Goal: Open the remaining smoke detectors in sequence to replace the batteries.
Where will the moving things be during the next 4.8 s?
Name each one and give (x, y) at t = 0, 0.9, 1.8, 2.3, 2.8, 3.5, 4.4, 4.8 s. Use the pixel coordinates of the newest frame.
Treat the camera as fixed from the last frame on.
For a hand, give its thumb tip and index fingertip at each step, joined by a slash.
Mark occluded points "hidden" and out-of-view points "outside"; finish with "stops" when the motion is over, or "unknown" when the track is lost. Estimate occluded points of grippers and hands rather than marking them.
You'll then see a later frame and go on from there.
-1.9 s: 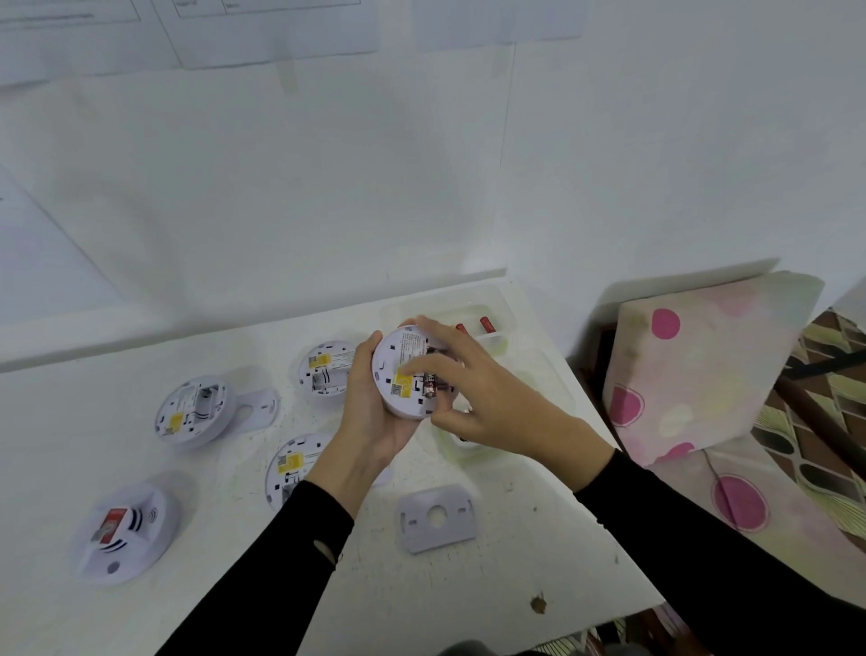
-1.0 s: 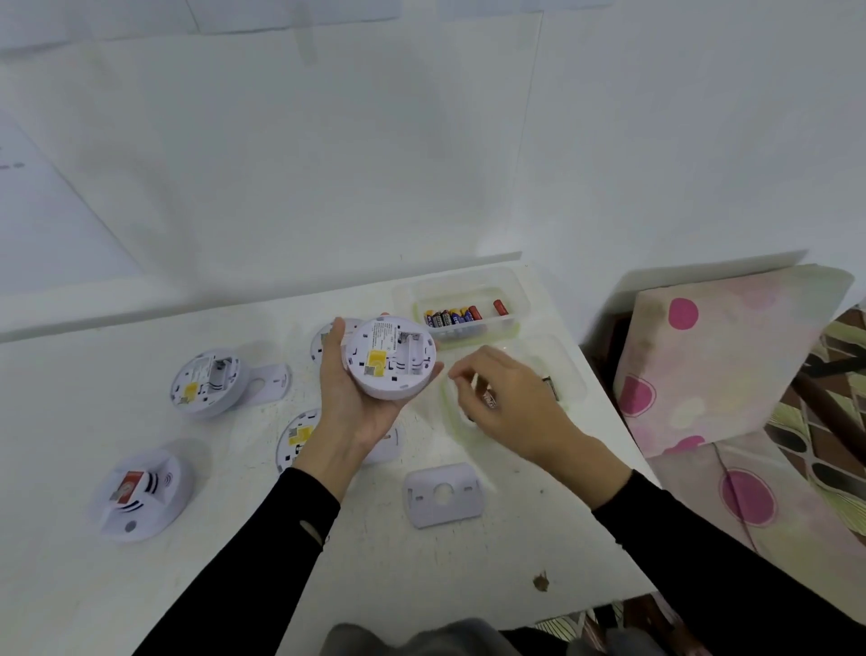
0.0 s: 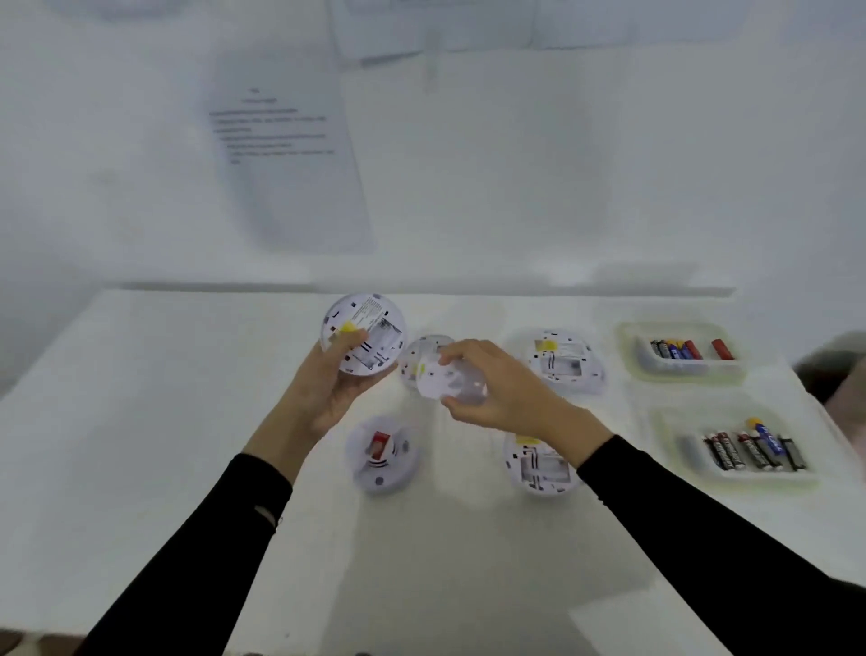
white round smoke detector: (363, 333) (317, 355) stops
white round smoke detector: (383, 453) (383, 453) (392, 433) (522, 425) (617, 447) (601, 417) (671, 411) (656, 390)
white plastic mounting plate: (449, 379) (364, 354) (366, 362) stops
white plastic mounting plate: hidden hidden (408, 438) (533, 427) (650, 446) (684, 555) (690, 548) (690, 548)
blue and yellow AA battery: hidden hidden hidden hidden (638, 484) (643, 436) (710, 429) (788, 376)
blue and yellow AA battery: hidden hidden hidden hidden hidden (629, 429) (707, 422) (685, 395)
left hand: (368, 335)/(377, 321) (309, 345)/(308, 353) (389, 388)/(420, 393) (499, 373)/(557, 386) (600, 400)/(644, 404) (595, 390)/(627, 385) (662, 372)/(717, 381) (637, 356)/(682, 356)
right hand: (445, 402)/(444, 364) (353, 365)/(356, 341) (360, 466)/(401, 383) (525, 472)/(537, 382) (673, 505)/(675, 418) (708, 545)/(684, 492) (735, 405)/(736, 410) (796, 366)/(806, 361)

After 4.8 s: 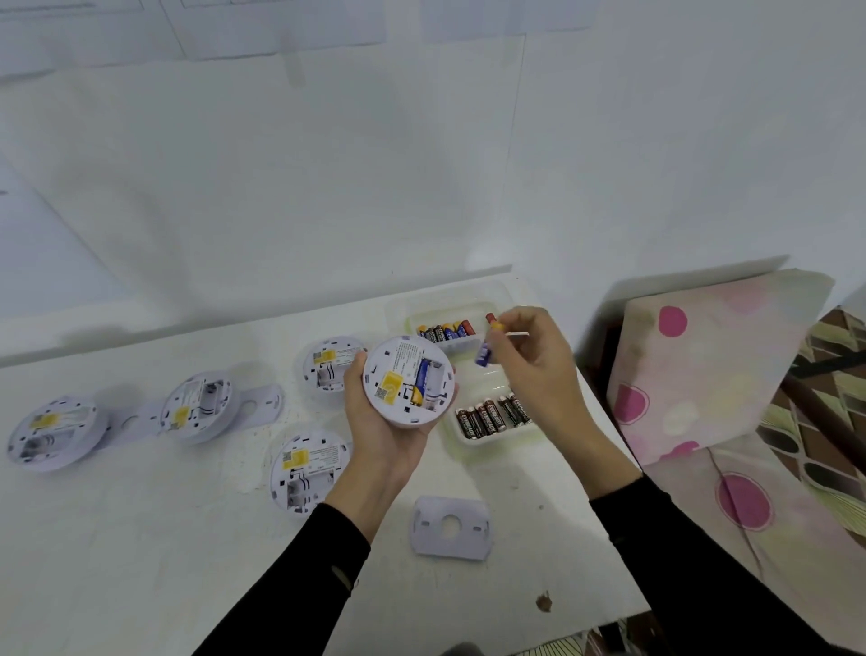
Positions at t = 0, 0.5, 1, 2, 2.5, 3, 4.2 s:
white round smoke detector: (409, 381) (399, 378) (412, 384) (402, 400) (369, 419) (300, 434) (362, 340)
white plastic mounting plate: (451, 527) (451, 527) (451, 527) (451, 527) (447, 534) (417, 527) (429, 515)
left hand: (367, 354)/(415, 344) (361, 351)/(408, 341) (382, 351)/(432, 349) (363, 367)/(423, 368) (336, 393)/(389, 385) (252, 404)/(321, 401) (328, 312)/(375, 310)
right hand: (491, 334)/(497, 327) (490, 393)/(486, 387) (430, 411)/(422, 354) (481, 400)/(497, 416) (439, 554)/(438, 520) (416, 555)/(402, 509) (422, 330)/(430, 335)

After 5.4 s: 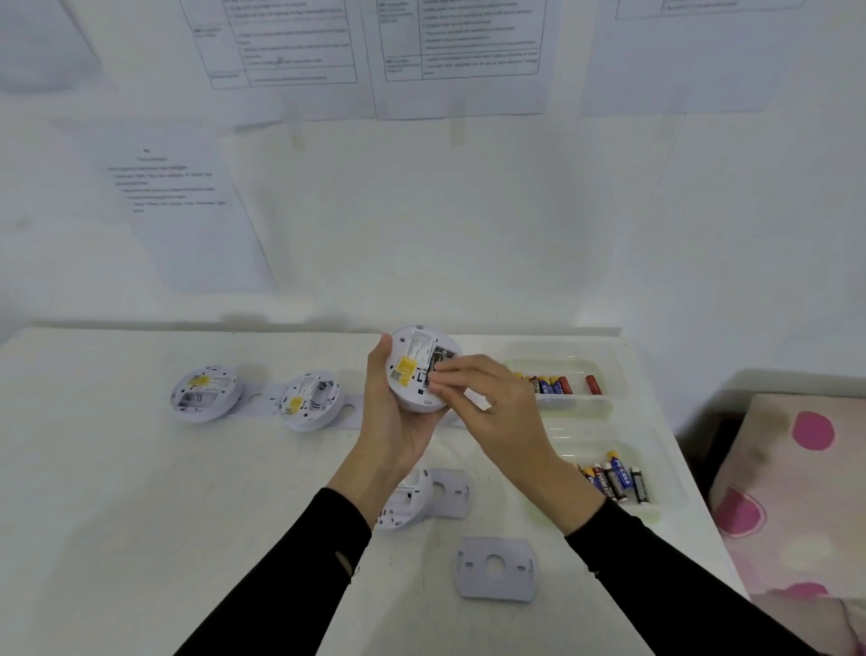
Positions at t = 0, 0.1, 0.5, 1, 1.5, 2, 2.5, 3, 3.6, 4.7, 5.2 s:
white round smoke detector: (422, 368) (419, 370) (445, 374) (457, 359) (458, 366) (462, 368) (454, 357) (431, 389) (436, 392) (451, 376) (453, 375)
white plastic mounting plate: (495, 568) (495, 568) (495, 568) (495, 568) (495, 568) (495, 568) (495, 568) (492, 567) (453, 393) (456, 372) (459, 375)
black AA battery: (436, 363) (434, 361) (455, 372) (467, 360) (467, 366) (473, 368) (463, 360) (440, 392) hidden hidden hidden
black AA battery: hidden hidden hidden (519, 381) (529, 329) (486, 372) (474, 367) (453, 397) hidden hidden hidden
left hand: (392, 340)/(439, 348) (391, 343)/(436, 348) (411, 344)/(451, 345) (427, 330)/(471, 332) (430, 334)/(469, 336) (437, 336)/(475, 339) (425, 327)/(468, 332) (403, 364)/(444, 367) (400, 365)/(450, 363) (416, 345)/(461, 341) (425, 352)/(477, 354)
right hand: (436, 386)/(432, 372) (422, 381)/(427, 359) (444, 392)/(487, 357) (531, 362)/(530, 365) (545, 315)/(549, 313) (494, 353)/(490, 347) (495, 397)/(491, 357) (488, 604)/(475, 552) (437, 416)/(449, 362) (445, 399)/(467, 343) (443, 403)/(480, 350)

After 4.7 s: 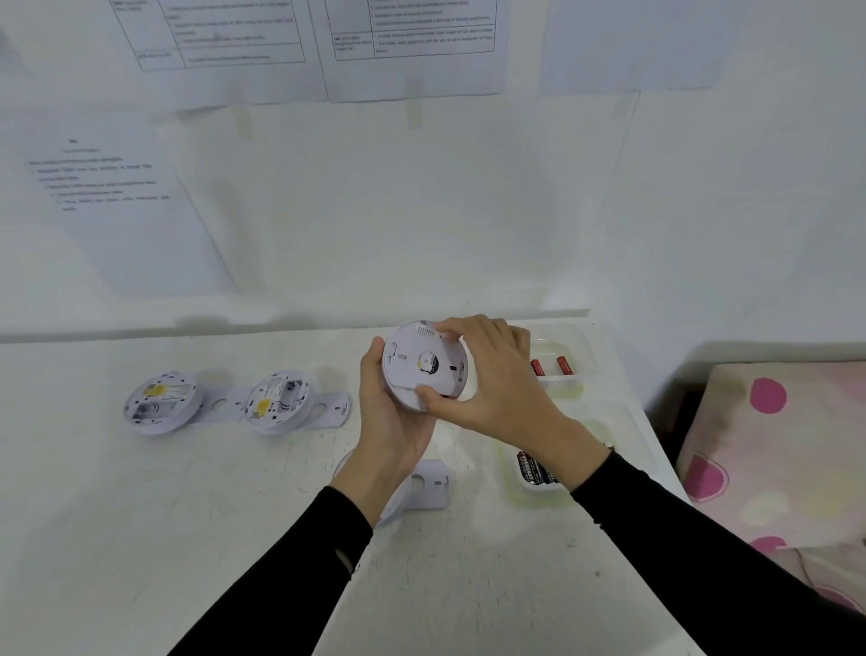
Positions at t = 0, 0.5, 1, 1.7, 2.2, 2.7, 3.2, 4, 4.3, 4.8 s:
white round smoke detector: (424, 367) (425, 365) (321, 403) (204, 491) (202, 490) (195, 497) stops
white round smoke detector: (384, 492) (384, 492) (384, 492) (320, 505) (320, 508) (336, 466) (424, 387) (452, 357) (452, 350) (442, 349)
white plastic mounting plate: (428, 363) (431, 366) (322, 400) hidden hidden hidden hidden hidden hidden hidden
blue and yellow AA battery: hidden hidden hidden hidden hidden hidden hidden (511, 329) (457, 371) (442, 374)
left hand: (385, 337)/(431, 330) (395, 344)/(448, 343) (312, 400)/(335, 377) (229, 518)/(173, 468) (232, 510)/(162, 470) (318, 427)/(361, 432) (394, 355)/(442, 355) (414, 334)/(455, 337) (413, 330)/(457, 330) (408, 332)/(454, 329)
right hand: (418, 391)/(437, 331) (415, 395)/(451, 339) (399, 425)/(404, 400) (327, 527)/(379, 455) (330, 532)/(383, 457) (332, 501)/(400, 420) (511, 341)/(505, 333) (528, 316)/(531, 315) (474, 356)/(478, 353) (466, 377)/(463, 365)

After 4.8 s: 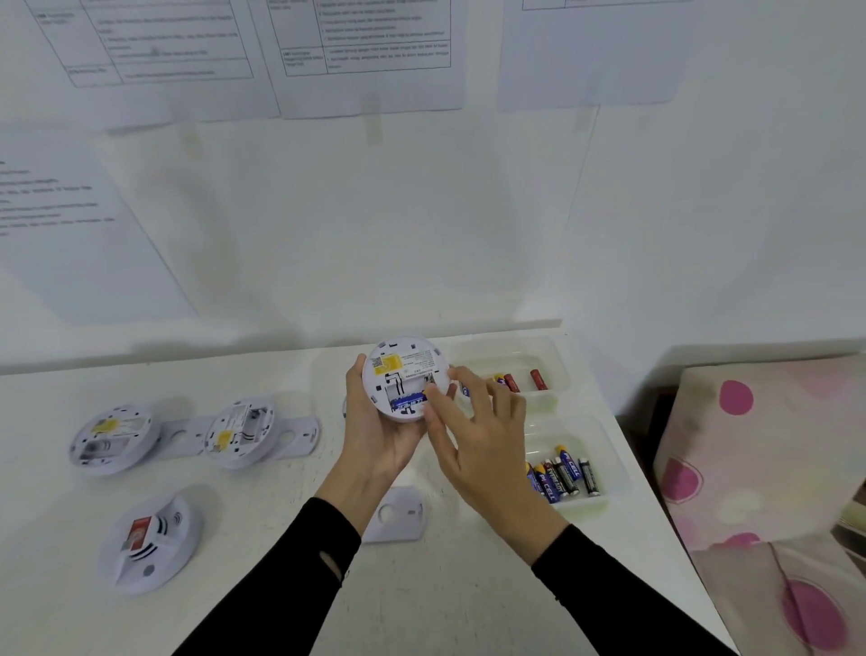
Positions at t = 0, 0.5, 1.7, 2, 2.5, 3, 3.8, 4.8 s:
white round smoke detector: (406, 379) (408, 386) (421, 389) (429, 391) (429, 395) (316, 417) (352, 431) (377, 405)
white plastic mounting plate: (392, 515) (392, 515) (392, 515) (392, 515) (392, 515) (386, 517) (382, 420) (380, 408)
blue and yellow AA battery: (410, 400) (413, 409) (431, 409) (439, 410) (443, 414) (327, 435) (358, 456) hidden
blue and yellow AA battery: hidden (499, 384) (425, 399) (432, 399) (434, 403) (323, 423) (355, 443) hidden
left hand: (374, 356)/(422, 351) (378, 361)/(417, 355) (384, 363)/(434, 363) (394, 366)/(440, 368) (395, 370)/(439, 368) (280, 390)/(334, 383) (320, 398)/(372, 399) (351, 396)/(390, 375)
right hand: (435, 403)/(432, 389) (505, 365)/(498, 367) (417, 406)/(445, 349) (398, 413)/(460, 353) (405, 414)/(449, 362) (378, 531)/(383, 467) (380, 450)/(388, 382) (364, 430)/(391, 373)

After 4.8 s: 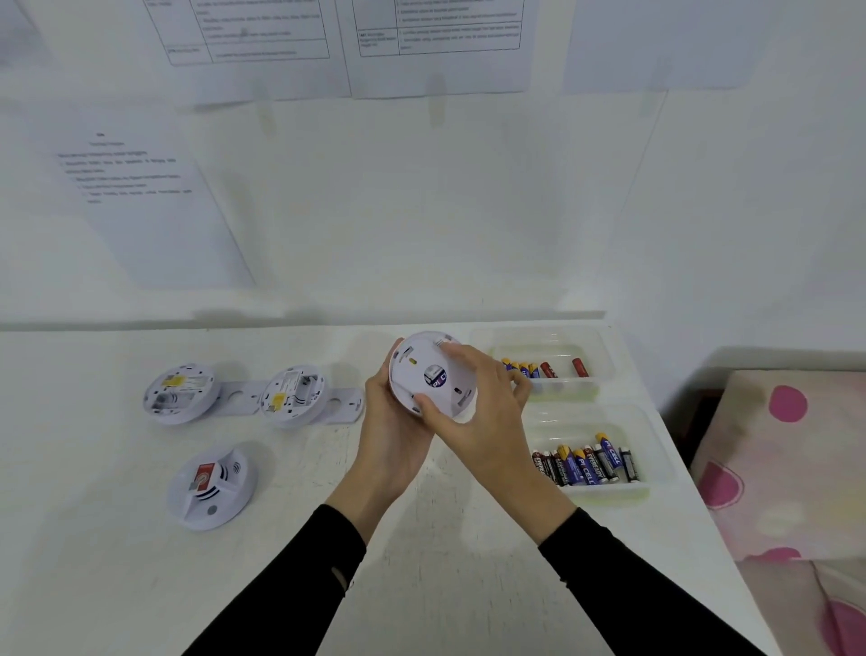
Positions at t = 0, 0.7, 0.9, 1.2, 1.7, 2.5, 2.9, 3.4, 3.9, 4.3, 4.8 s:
white round smoke detector: (429, 373) (434, 371) (433, 374) (434, 375) (432, 370) (435, 367) (400, 393) (389, 471) (390, 475) stops
white plastic mounting plate: (434, 375) (439, 368) (438, 372) (438, 370) (438, 366) (443, 368) (417, 392) hidden hidden hidden hidden
left hand: (403, 365)/(440, 348) (392, 362)/(431, 354) (395, 363)/(435, 354) (405, 352)/(431, 345) (404, 347)/(422, 329) (404, 353)/(422, 332) (415, 398)/(386, 351) (421, 492)/(362, 458) (409, 512)/(369, 442) (380, 515)/(364, 451) (440, 414)/(407, 371)
right hand: (417, 395)/(445, 343) (422, 391)/(465, 341) (413, 394)/(456, 341) (414, 387)/(456, 342) (418, 391)/(461, 339) (414, 376)/(462, 346) (465, 379)/(417, 394) (458, 437)/(417, 460) (458, 436)/(431, 466) (460, 440)/(429, 471) (467, 371)/(446, 379)

